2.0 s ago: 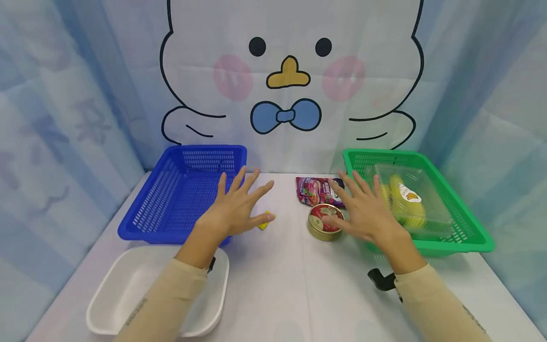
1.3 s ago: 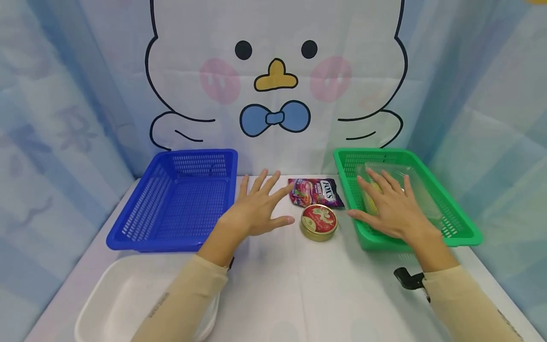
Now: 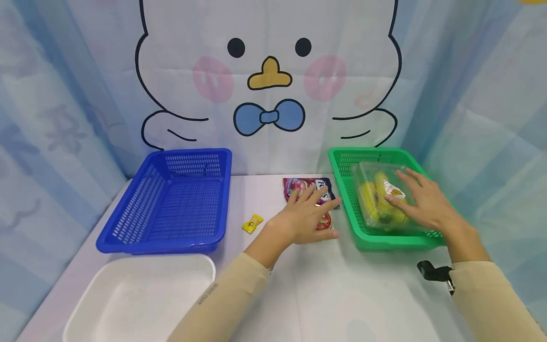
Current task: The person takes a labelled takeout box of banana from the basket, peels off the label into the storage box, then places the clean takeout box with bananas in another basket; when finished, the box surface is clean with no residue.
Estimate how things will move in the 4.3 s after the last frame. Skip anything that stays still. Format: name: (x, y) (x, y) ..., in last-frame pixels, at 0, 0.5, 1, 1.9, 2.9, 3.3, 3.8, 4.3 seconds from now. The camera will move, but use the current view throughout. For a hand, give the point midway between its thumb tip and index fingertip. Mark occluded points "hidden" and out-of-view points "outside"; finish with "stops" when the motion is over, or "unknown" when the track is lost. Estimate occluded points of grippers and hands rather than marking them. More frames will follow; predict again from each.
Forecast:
clear plastic takeout box of bananas: (385, 196) (385, 196) (388, 195) (384, 195) (396, 190) (391, 187) (380, 187) (360, 199)
white label with a banana picture: (394, 190) (394, 190) (394, 191) (386, 191) (397, 181) (394, 178) (381, 177) (362, 187)
right hand: (392, 184) (402, 182) (409, 183) (406, 189) (427, 181) (426, 174) (413, 173) (390, 178)

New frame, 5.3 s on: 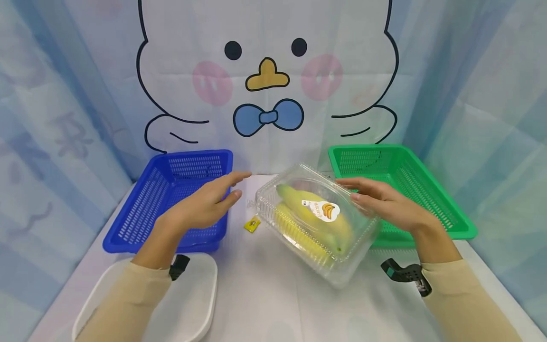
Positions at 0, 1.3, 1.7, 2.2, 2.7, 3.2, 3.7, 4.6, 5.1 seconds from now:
clear plastic takeout box of bananas: (317, 223) (284, 251) (282, 253) (278, 251) (274, 251) (274, 251) (281, 256) stops
white label with a banana picture: (321, 210) (289, 240) (289, 242) (286, 239) (283, 241) (283, 241) (290, 245) (289, 252) (288, 252)
left hand: (250, 184) (254, 231) (255, 238) (249, 238) (245, 243) (246, 245) (251, 250) (250, 259) (250, 262)
right hand: (346, 191) (308, 210) (308, 211) (311, 207) (319, 222) (323, 239) (327, 248) (324, 252) (319, 250)

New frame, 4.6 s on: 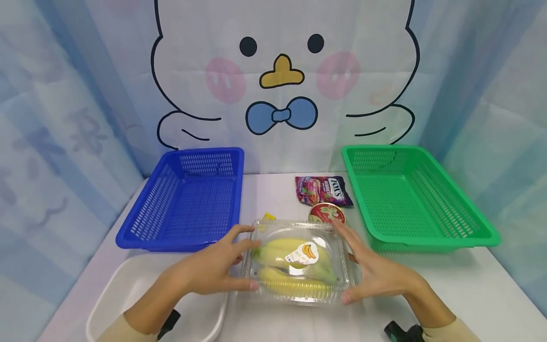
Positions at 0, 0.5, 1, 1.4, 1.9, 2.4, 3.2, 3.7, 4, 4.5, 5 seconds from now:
left hand: (264, 261) (264, 264) (265, 262) (265, 261) (275, 251) (302, 252) (313, 262) (313, 264) (312, 264) (306, 265) (303, 260)

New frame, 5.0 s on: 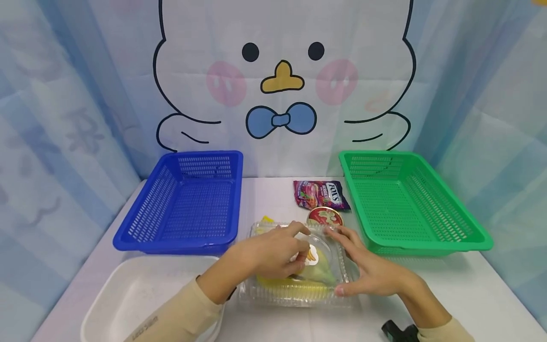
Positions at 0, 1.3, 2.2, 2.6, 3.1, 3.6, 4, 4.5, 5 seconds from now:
white label with a banana picture: (309, 256) (305, 249) (289, 227) (281, 217) (245, 222) (209, 239) (186, 259) (171, 278) (166, 282)
left hand: (302, 262) (300, 249) (296, 236) (276, 223) (240, 229) (204, 245) (180, 264) (167, 284) (163, 286)

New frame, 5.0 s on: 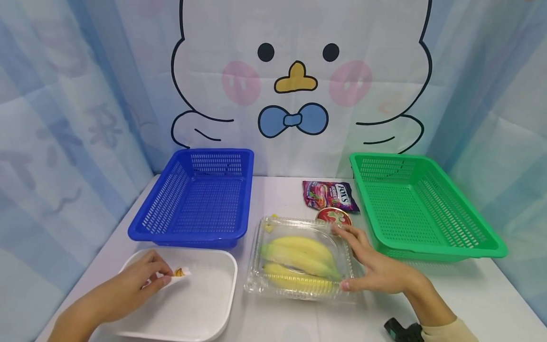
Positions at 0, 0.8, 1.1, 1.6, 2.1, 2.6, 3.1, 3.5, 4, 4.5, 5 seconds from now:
white label with a banana picture: (179, 274) (174, 282) (175, 284) (172, 286) (168, 293) (169, 292) (180, 283) stops
left hand: (176, 278) (173, 283) (175, 288) (179, 287) (180, 295) (179, 294) (197, 275) (202, 268) (223, 255) (259, 247) (270, 258)

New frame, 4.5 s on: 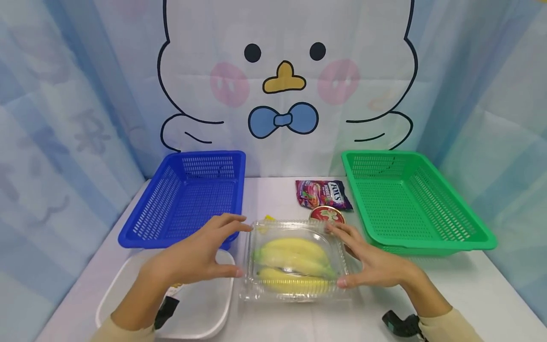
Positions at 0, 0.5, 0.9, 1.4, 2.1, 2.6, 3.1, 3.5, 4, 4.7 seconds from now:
clear plastic takeout box of bananas: (293, 261) (294, 261) (298, 261) (303, 261) (304, 258) (305, 245) (295, 231) (282, 219) (256, 201) (216, 189)
left hand: (252, 249) (263, 259) (270, 269) (277, 269) (275, 269) (271, 252) (258, 233) (248, 225) (228, 210) (186, 197)
right hand: (334, 249) (334, 248) (338, 248) (343, 256) (344, 265) (347, 254) (342, 240) (328, 228) (302, 213) (257, 194)

